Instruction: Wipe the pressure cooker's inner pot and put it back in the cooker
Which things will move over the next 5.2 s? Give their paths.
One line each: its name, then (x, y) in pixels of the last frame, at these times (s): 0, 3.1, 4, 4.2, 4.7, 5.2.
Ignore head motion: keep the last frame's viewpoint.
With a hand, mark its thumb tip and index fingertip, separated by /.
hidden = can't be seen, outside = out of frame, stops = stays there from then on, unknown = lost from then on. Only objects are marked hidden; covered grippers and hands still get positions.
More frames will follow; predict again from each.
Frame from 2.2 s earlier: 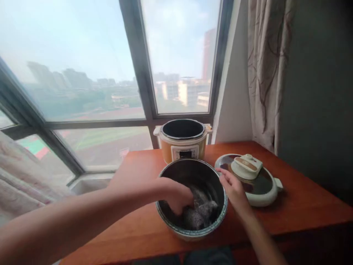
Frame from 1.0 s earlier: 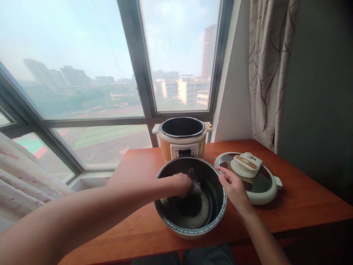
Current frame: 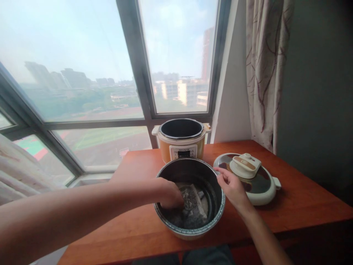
golden inner pot with dark lining: (190, 199) (189, 198) (189, 202) (189, 203) (183, 206) (183, 206)
gray patterned cloth: (189, 207) hidden (186, 194) (177, 183) (192, 158) (220, 165)
right hand: (216, 175)/(212, 170) (216, 175)/(213, 170) (216, 174)/(213, 170) (216, 173)/(214, 168) (225, 170)/(215, 170) (252, 204)/(203, 195)

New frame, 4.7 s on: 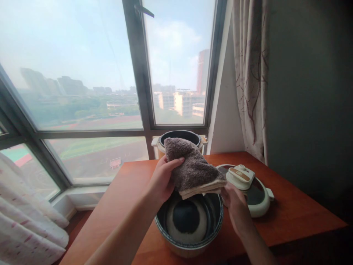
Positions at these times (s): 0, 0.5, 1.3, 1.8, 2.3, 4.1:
golden inner pot with dark lining: (189, 217) (189, 217) (187, 209) (180, 207) (181, 206) (183, 212)
gray patterned cloth: (193, 169) (219, 176) (252, 192) (233, 195) (213, 165) (161, 167)
left hand: (187, 160)/(185, 153) (212, 163)/(205, 156) (209, 258)/(205, 239) (180, 233)/(181, 241) (165, 224)/(167, 212) (176, 230)/(176, 218)
right hand: (223, 181)/(213, 181) (248, 213)/(204, 206) (262, 187)/(261, 179) (234, 197)/(237, 188) (210, 173)/(205, 162) (165, 170)/(166, 172)

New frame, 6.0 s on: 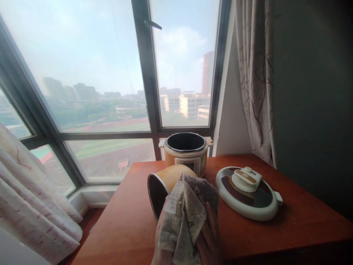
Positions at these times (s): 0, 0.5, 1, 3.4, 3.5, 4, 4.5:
gray patterned cloth: (186, 215) (203, 209) (186, 189) (179, 178) (179, 179) (183, 197) (189, 215)
right hand: (192, 237)/(185, 222) (196, 232)/(199, 216) (185, 204)/(181, 181) (171, 191)/(164, 173) (171, 192)/(164, 173) (178, 223)/(171, 198) (184, 234)/(182, 220)

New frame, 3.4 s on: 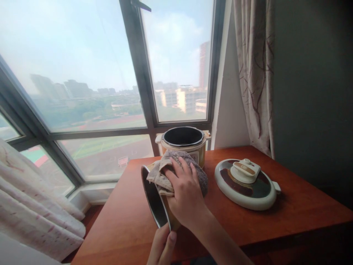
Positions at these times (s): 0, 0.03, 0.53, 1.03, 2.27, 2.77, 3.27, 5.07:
golden inner pot with dark lining: (170, 197) (170, 197) (171, 194) (171, 195) (170, 194) (174, 195) (170, 196) (151, 207)
gray patterned cloth: (176, 174) (176, 174) (181, 193) (188, 210) (182, 198) (187, 206) (182, 192) (195, 196)
left hand: (174, 237)/(174, 223) (174, 234)/(174, 221) (165, 197)/(170, 189) (160, 185)/(167, 175) (159, 195)/(170, 191) (163, 197)/(177, 190) (176, 242)/(181, 228) (118, 217)/(125, 199)
right hand: (168, 187)/(160, 169) (169, 189)/(161, 170) (176, 219)/(168, 195) (184, 229)/(181, 216) (175, 229)/(169, 203) (179, 229)/(175, 210) (178, 215)/(171, 189) (192, 197)/(187, 187)

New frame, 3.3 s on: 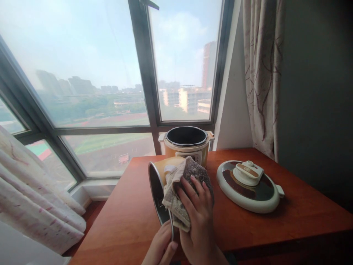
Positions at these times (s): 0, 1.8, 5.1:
golden inner pot with dark lining: (173, 194) (154, 205) (159, 208)
gray patterned cloth: (186, 191) (197, 195) hidden
left hand: (179, 240)/(183, 227) (121, 213)/(127, 196) (137, 215)/(145, 209)
right hand: (182, 214)/(176, 188) (194, 196)/(189, 187) unknown

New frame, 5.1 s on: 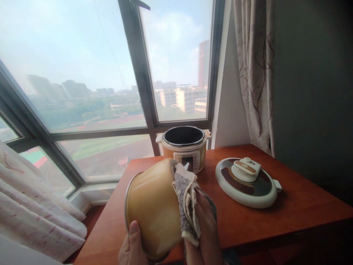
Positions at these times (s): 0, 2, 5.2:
gray patterned cloth: hidden (190, 173) (191, 206)

